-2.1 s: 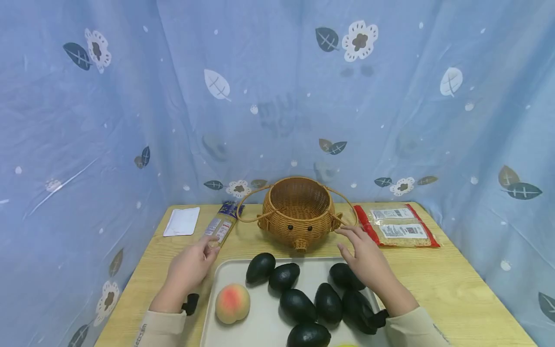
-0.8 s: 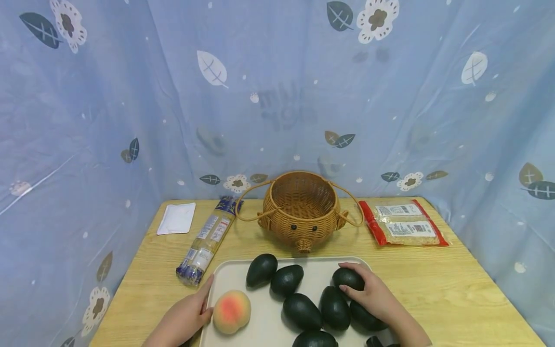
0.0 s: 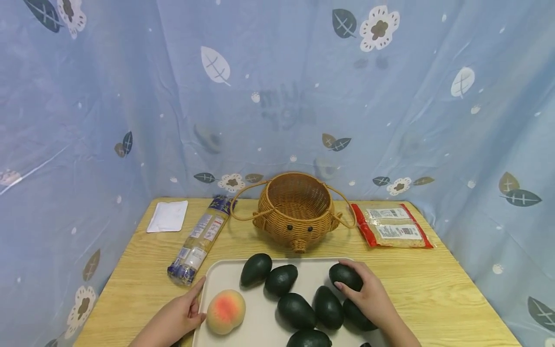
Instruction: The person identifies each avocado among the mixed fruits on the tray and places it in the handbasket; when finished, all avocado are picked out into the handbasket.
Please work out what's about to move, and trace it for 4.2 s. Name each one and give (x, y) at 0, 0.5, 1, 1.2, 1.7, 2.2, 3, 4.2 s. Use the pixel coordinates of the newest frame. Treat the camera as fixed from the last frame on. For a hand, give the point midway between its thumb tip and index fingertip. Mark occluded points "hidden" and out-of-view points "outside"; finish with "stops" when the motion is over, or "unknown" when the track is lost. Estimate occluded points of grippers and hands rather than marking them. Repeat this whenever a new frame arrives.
dark green avocado: (345, 278) (350, 253) (330, 214) (323, 205) (315, 197) (316, 199) (292, 208) (292, 208)
right hand: (339, 273) (344, 250) (324, 213) (317, 203) (310, 194) (310, 197) (331, 247) (354, 323)

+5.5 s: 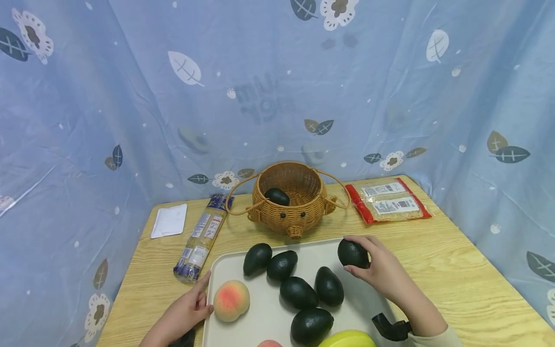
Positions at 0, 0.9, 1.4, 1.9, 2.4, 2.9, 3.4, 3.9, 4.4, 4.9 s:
dark green avocado: (353, 254) (315, 196) (304, 176) (293, 174) (291, 176) hidden hidden hidden hidden hidden
right hand: (348, 254) (311, 194) (299, 173) (290, 172) (289, 175) (286, 180) (273, 205) (252, 248) (252, 267) (255, 265)

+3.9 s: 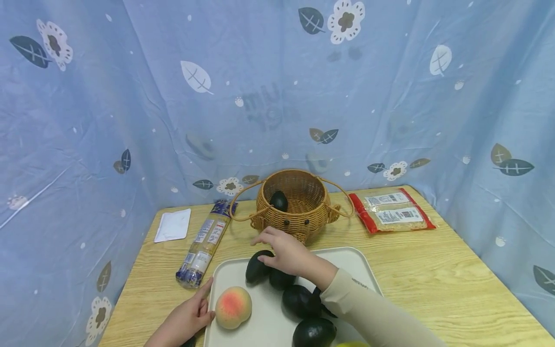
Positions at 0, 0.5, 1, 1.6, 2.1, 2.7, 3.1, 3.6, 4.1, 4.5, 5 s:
dark green avocado: (258, 267) (258, 269) (258, 267) (259, 268) (260, 263) (263, 248) (271, 225) (287, 197) (297, 190) stops
right hand: (255, 253) (255, 273) (258, 271) (256, 270) (257, 267) (260, 250) (268, 227) (284, 194) (294, 188) stops

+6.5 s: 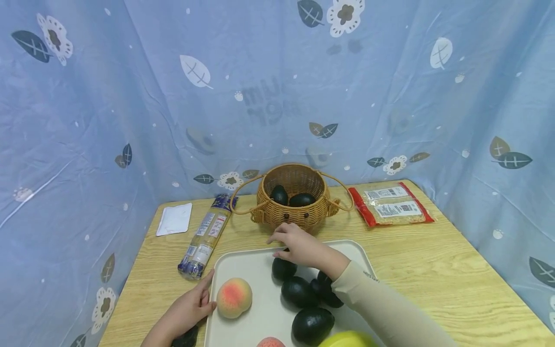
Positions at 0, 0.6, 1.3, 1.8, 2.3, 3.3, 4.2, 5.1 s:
dark green avocado: (284, 267) (283, 266) (282, 269) (281, 260) (287, 226) (299, 195) stops
right hand: (272, 252) (275, 269) (276, 275) (274, 266) (278, 232) (292, 195) (283, 234) (295, 293)

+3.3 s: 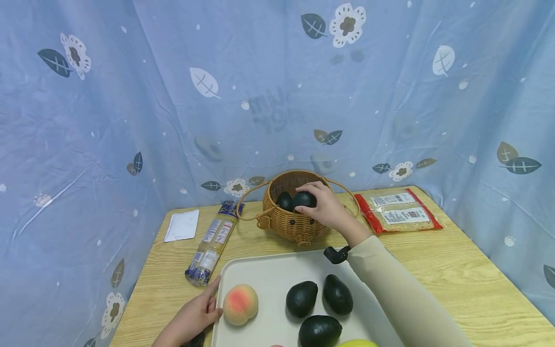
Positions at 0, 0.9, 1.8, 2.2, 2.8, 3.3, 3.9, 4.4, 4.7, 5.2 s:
dark green avocado: (301, 299) (301, 299) (301, 298) (300, 300) (296, 299) (295, 286) (294, 243) (296, 203) (300, 191) (301, 192)
right hand: (297, 200) (289, 239) (301, 299) (297, 303) (291, 302) (291, 287) (292, 244) (293, 202) (297, 189) (299, 189)

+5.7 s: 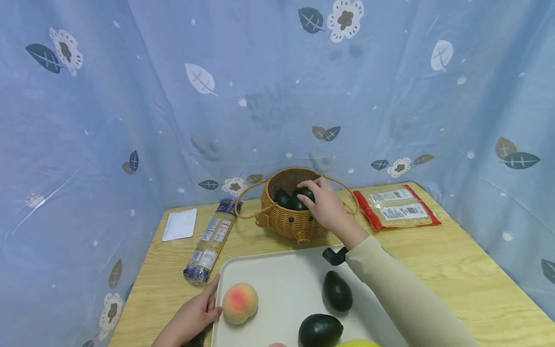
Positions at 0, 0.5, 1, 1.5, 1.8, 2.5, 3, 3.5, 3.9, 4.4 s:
dark green avocado: (337, 291) (337, 291) (339, 293) (337, 292) (336, 293) (332, 282) (318, 256) (308, 213) (303, 197) (304, 198)
right hand: (299, 193) (313, 244) (333, 284) (333, 298) (331, 300) (325, 289) (311, 261) (301, 214) (297, 195) (302, 194)

